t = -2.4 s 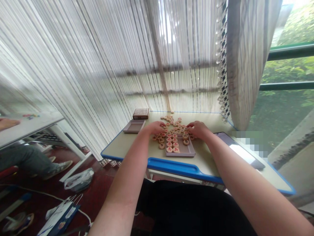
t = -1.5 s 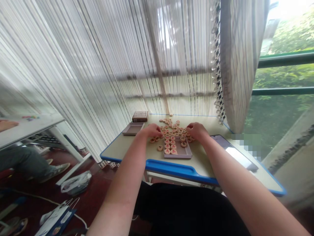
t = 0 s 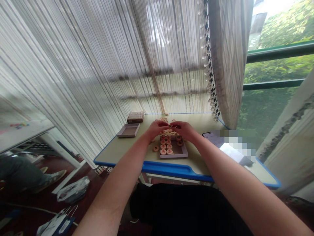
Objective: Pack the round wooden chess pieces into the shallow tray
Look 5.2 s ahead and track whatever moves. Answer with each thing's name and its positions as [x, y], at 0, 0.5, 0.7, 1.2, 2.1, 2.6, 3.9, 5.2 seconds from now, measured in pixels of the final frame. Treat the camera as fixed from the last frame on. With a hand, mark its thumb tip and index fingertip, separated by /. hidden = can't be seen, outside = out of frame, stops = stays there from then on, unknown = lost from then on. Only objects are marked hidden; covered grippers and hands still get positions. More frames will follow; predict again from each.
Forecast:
round wooden chess piece: [169, 126] [170, 125] [171, 125] [179, 138] [179, 142] stops
left hand: [170, 128]/[169, 126] [170, 127]/[169, 124] [171, 127]/[170, 125] [172, 127]/[171, 125] [173, 131]/[173, 131] [173, 130]/[172, 131] [157, 128]/[161, 125] [157, 120]/[157, 123]
right hand: [172, 129]/[169, 125] [172, 127]/[170, 123] [172, 128]/[171, 125] [181, 139]/[180, 136] [181, 144]/[181, 140] [181, 144]/[178, 140] [191, 138]/[187, 134] unknown

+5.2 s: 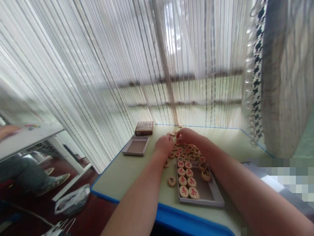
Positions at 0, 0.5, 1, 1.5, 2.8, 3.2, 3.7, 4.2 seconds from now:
round wooden chess piece: hidden [179, 134] [182, 132] [207, 175] [207, 184] stops
left hand: [171, 136]/[171, 139] [168, 138]/[169, 139] [171, 139]/[172, 138] [183, 144]/[183, 142] [191, 149]/[187, 147] [188, 146]/[185, 146] [187, 146]/[184, 146] [169, 137]/[168, 136]

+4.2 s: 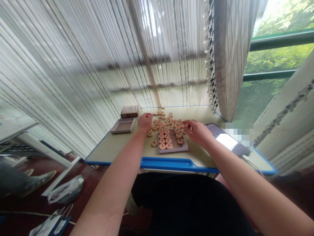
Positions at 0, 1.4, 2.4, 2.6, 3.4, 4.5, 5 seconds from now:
left hand: [152, 114]/[151, 114] [159, 126]/[165, 125] [146, 124]/[150, 116] [148, 127]/[153, 122] [154, 136]/[159, 123] [156, 133]/[158, 129] [156, 132]/[155, 129]
right hand: [184, 127]/[182, 123] [182, 123]/[176, 124] [178, 122]/[175, 123] [178, 122]/[176, 123] [177, 121]/[176, 123] [182, 121]/[184, 125] [181, 121]/[183, 126]

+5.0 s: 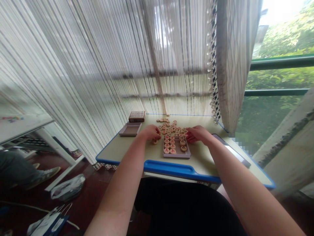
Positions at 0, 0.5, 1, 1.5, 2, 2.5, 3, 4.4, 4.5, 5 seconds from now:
round wooden chess piece: [159, 133] [160, 127] [172, 129] [174, 129] [174, 129] [177, 132] [182, 145] stops
left hand: [160, 138]/[159, 134] [164, 130]/[165, 126] [172, 133]/[174, 126] [173, 131]/[174, 127] [174, 131]/[176, 128] [174, 128]/[174, 127] [170, 124]/[168, 125] [169, 126]/[169, 124] [168, 126]/[168, 123] [163, 128]/[164, 127]
right hand: [185, 129]/[187, 134] [182, 130]/[181, 133] [176, 132]/[174, 130] [176, 131]/[176, 130] [176, 132]/[175, 129] [178, 132]/[178, 129] [185, 147]/[186, 145] [183, 131]/[185, 134] stops

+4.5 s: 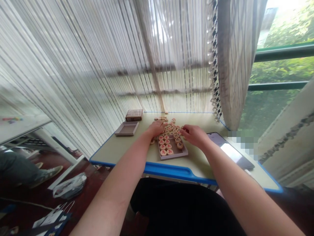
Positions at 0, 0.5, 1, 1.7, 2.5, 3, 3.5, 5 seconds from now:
round wooden chess piece: [162, 128] [159, 126] [163, 125] [172, 128] [176, 151] [176, 151] [182, 151] [182, 151]
left hand: [165, 124]/[166, 122] [160, 127]/[161, 126] [166, 126]/[165, 124] [171, 130]/[171, 125] [162, 124]/[165, 121] [162, 126]/[165, 123] [162, 127]/[164, 122] [163, 121]/[166, 128]
right hand: [181, 130]/[183, 134] [180, 129]/[184, 134] [181, 131]/[181, 132] [176, 132]/[174, 127] [180, 154]/[181, 151] [178, 154]/[182, 151] [180, 149]/[175, 150] [185, 128]/[186, 131]

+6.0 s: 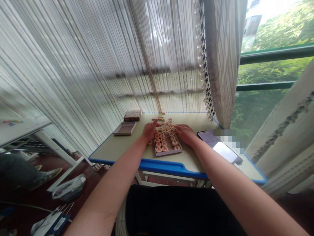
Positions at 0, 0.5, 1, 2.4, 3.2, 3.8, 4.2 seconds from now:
round wooden chess piece: hidden [178, 129] [178, 131] [175, 139] [174, 141] stops
left hand: [156, 120]/[161, 125] [158, 121]/[161, 127] [160, 122]/[161, 129] [160, 123]/[159, 120] [162, 127]/[162, 126] stops
right hand: [177, 129]/[174, 126] [180, 129]/[177, 126] [179, 130]/[178, 130] [177, 140]/[175, 140] [175, 142]/[172, 141] [176, 136]/[174, 136] [175, 142]/[173, 140]

